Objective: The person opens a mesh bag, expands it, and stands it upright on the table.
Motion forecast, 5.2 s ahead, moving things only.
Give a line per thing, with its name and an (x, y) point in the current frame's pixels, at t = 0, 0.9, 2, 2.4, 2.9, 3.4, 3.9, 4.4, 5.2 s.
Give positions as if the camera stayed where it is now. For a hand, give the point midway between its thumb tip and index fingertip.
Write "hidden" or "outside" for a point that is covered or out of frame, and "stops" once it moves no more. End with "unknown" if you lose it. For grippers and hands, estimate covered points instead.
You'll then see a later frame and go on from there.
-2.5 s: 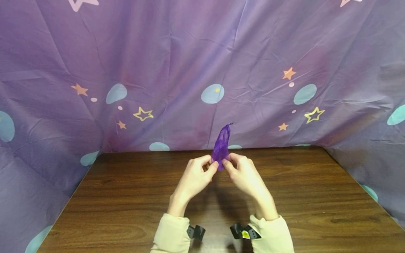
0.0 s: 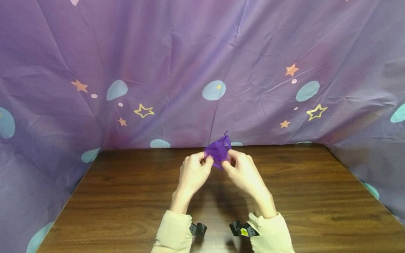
purple mesh drawstring bag: (218, 152) (218, 153) (218, 159) (218, 161) (217, 162) (220, 164) stops

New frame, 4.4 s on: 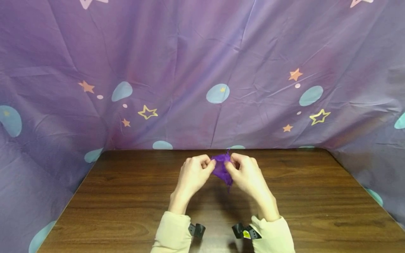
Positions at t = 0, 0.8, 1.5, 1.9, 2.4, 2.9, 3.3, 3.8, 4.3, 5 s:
purple mesh drawstring bag: (221, 168) (222, 167) (220, 162) (220, 156) (219, 153) (215, 147) (218, 146) (220, 149) (223, 165) (222, 170)
left hand: (219, 163) (222, 160) (222, 154) (220, 151) (216, 148) (213, 144) (214, 146) (219, 152) (224, 164) (219, 165)
right hand: (235, 165) (236, 167) (231, 169) (234, 166) (232, 164) (227, 161) (234, 158) (236, 160) (232, 158) (234, 165)

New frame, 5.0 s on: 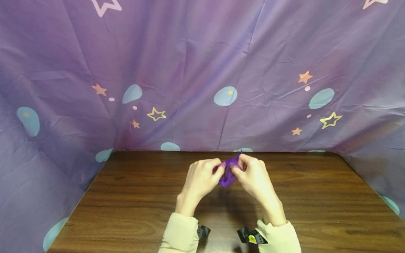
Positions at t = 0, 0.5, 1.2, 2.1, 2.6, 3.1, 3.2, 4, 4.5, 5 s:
purple mesh drawstring bag: (229, 172) (229, 175) (228, 170) (227, 156) (229, 153) (226, 156) (226, 157) (224, 163) stops
left hand: (227, 168) (231, 165) (233, 162) (220, 154) (232, 155) (224, 153) (225, 154) (217, 158) (219, 163) (217, 162)
right hand: (242, 168) (240, 168) (243, 161) (242, 154) (245, 154) (238, 168) (235, 172) (240, 167) stops

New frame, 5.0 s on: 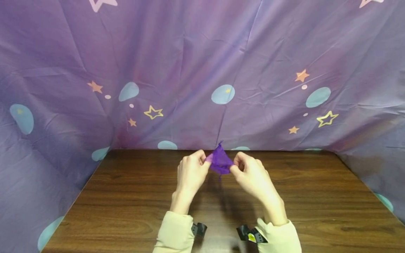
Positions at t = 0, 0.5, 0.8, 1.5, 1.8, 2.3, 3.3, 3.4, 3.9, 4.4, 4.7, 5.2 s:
purple mesh drawstring bag: (221, 161) (229, 167) (230, 164) (224, 169) (226, 171) (224, 170) (221, 148) (223, 147) (228, 151) (221, 163) (219, 171) (220, 180)
left hand: (214, 160) (230, 165) (224, 169) (218, 164) (223, 165) (221, 166) (220, 153) (222, 154) (224, 155) (217, 160) (215, 169) (215, 175)
right hand: (238, 167) (239, 162) (245, 162) (239, 167) (240, 168) (239, 169) (237, 154) (240, 153) (246, 151) (237, 162) (235, 170) (235, 180)

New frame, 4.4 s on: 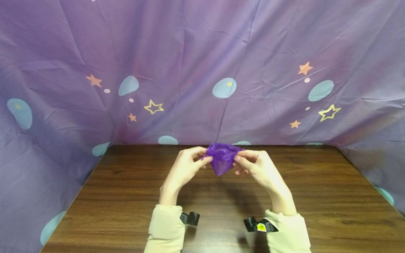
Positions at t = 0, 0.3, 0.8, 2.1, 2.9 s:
purple mesh drawstring bag: (222, 158) (220, 166) (221, 176) (224, 175) (227, 175)
left hand: (218, 155) (216, 164) (216, 170) (229, 160) (230, 176)
right hand: (238, 157) (236, 165) (236, 175) (228, 157) (229, 160)

